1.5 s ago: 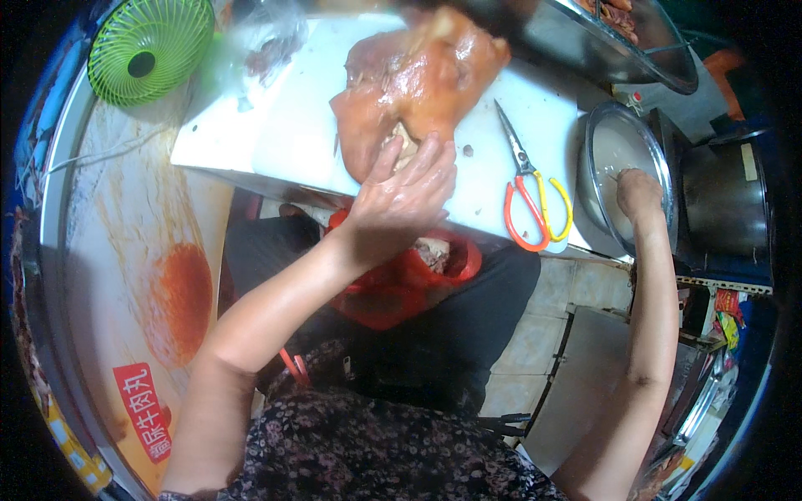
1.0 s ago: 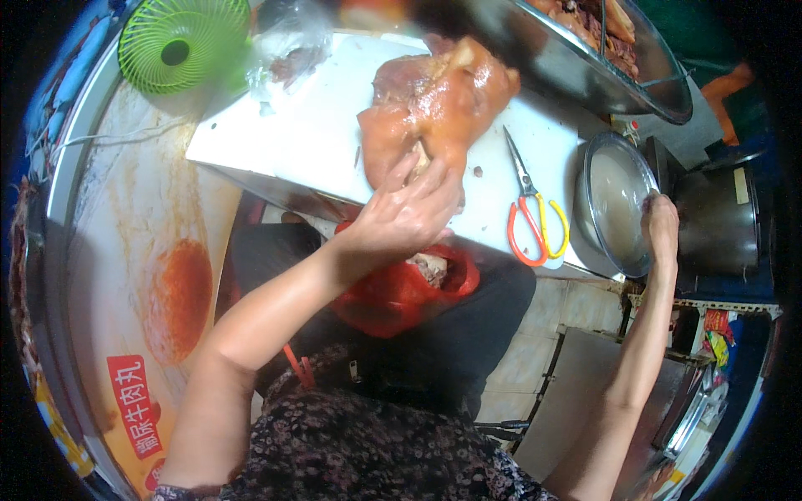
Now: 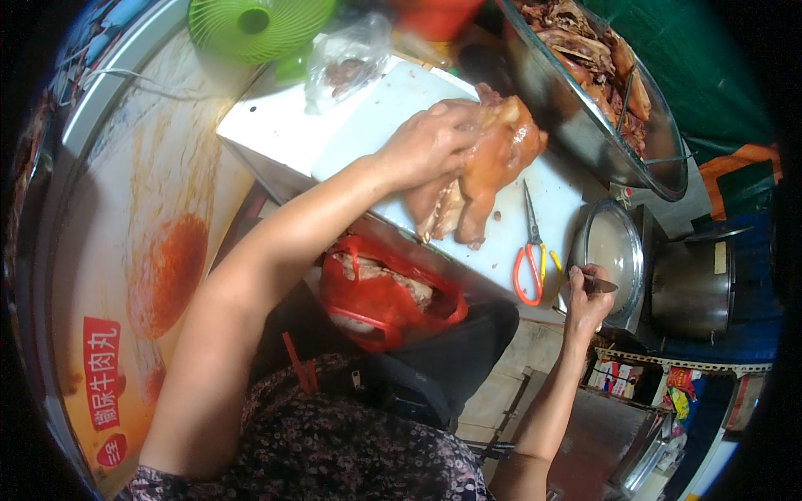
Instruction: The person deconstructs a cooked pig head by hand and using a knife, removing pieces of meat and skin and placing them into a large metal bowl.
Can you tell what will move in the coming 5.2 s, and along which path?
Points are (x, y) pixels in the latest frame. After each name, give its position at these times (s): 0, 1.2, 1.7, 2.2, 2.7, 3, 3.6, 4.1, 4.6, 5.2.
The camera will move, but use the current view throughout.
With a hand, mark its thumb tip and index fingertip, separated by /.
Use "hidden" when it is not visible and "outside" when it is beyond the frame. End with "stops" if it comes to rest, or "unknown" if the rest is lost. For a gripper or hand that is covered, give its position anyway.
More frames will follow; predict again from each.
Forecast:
small metal knife: (597, 284) (595, 327) (597, 314) (597, 312) (597, 328) (596, 323) (592, 328) (593, 332) (590, 312) (509, 256)
left hand: (466, 160)/(483, 135) (456, 129)/(449, 127) (451, 173)/(461, 158) (435, 292)/(437, 289) (452, 296)/(446, 297) (456, 299)/(455, 293) (499, 230)/(494, 232) (453, 122)/(453, 118) (419, 107)/(416, 97) (473, 107)/(464, 111)
right hand: (577, 269)/(581, 271) (575, 308)/(579, 311) (581, 295)/(586, 295) (576, 291)/(580, 291) (575, 306)/(579, 308) (572, 302)/(576, 304) (572, 308)/(576, 311) (572, 311)/(576, 314) (566, 292)/(568, 292) (477, 264)/(484, 254)

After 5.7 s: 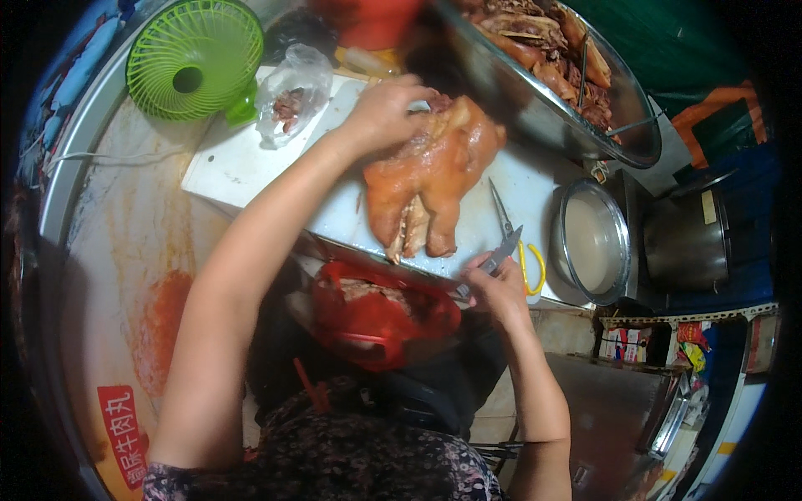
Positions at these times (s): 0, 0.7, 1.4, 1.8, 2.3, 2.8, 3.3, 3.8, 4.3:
cooked pig head: (430, 165) (402, 133) (384, 124) (384, 124) (386, 125) (417, 142) (432, 165) stops
small metal knife: (493, 261) (488, 256) (522, 254) (522, 263) (488, 254) (498, 256) (479, 258) (444, 251) (448, 253)
left hand: (423, 118)/(433, 103) (435, 186)/(429, 173) (440, 235)/(440, 235) (304, 88)/(307, 87) (364, 86)/(368, 92) (376, 113)/(385, 115) (395, 178)/(380, 150) (400, 217)/(412, 169) (402, 219)/(411, 171)
right hand: (463, 272)/(467, 265) (462, 274)/(467, 266) (492, 268)/(496, 270) (491, 275)/(495, 273) (459, 271)/(466, 259) (463, 267)/(468, 260) (444, 270)/(461, 233) (429, 280)/(461, 214) (431, 277)/(455, 213)

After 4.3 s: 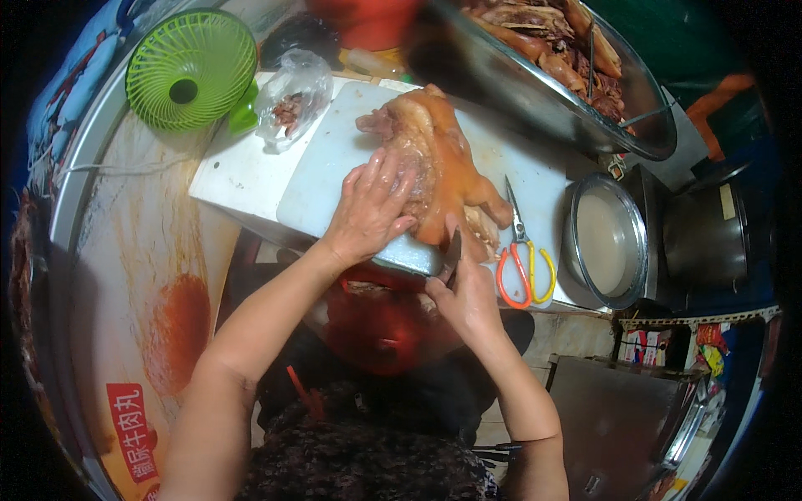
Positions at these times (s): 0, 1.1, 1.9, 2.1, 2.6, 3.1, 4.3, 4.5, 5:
small metal knife: (451, 256) (511, 215) (521, 215) (511, 211) (512, 208) (519, 206) (522, 198) (512, 194) (517, 193)
right hand: (434, 280)/(457, 213) (464, 211)/(474, 208) (471, 211)/(481, 209) (465, 210)/(476, 206) (465, 206)/(475, 204) (472, 205)/(482, 201) (472, 200)/(483, 199) stops

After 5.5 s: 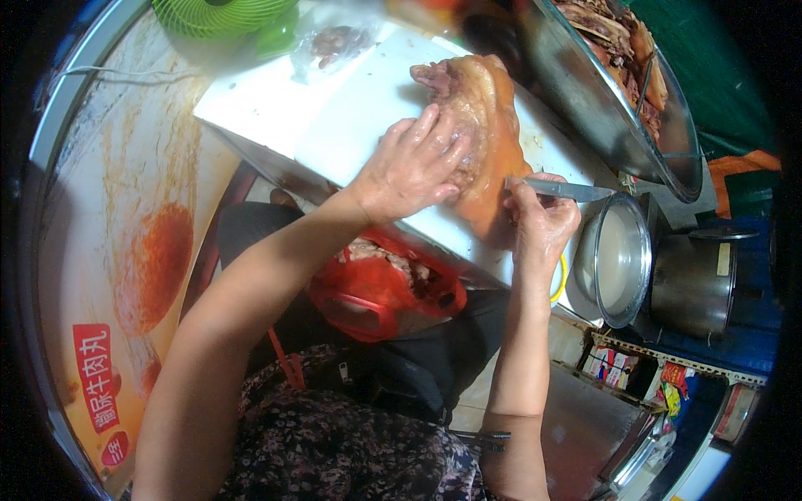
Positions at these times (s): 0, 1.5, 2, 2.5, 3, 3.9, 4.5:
small metal knife: (564, 189) (564, 181) (518, 224) (465, 253) (466, 260) (518, 253) (527, 253)
left hand: (449, 189)/(469, 137) (448, 189)/(468, 137) (447, 189)/(468, 136) (450, 196)/(466, 137) (446, 209)/(467, 138) stops
right hand: (512, 177)/(522, 179) (514, 172)/(523, 173) (486, 238)/(508, 189) (450, 269)/(488, 200) (453, 270)/(483, 213) (480, 222)/(498, 222) (489, 221)/(506, 224)

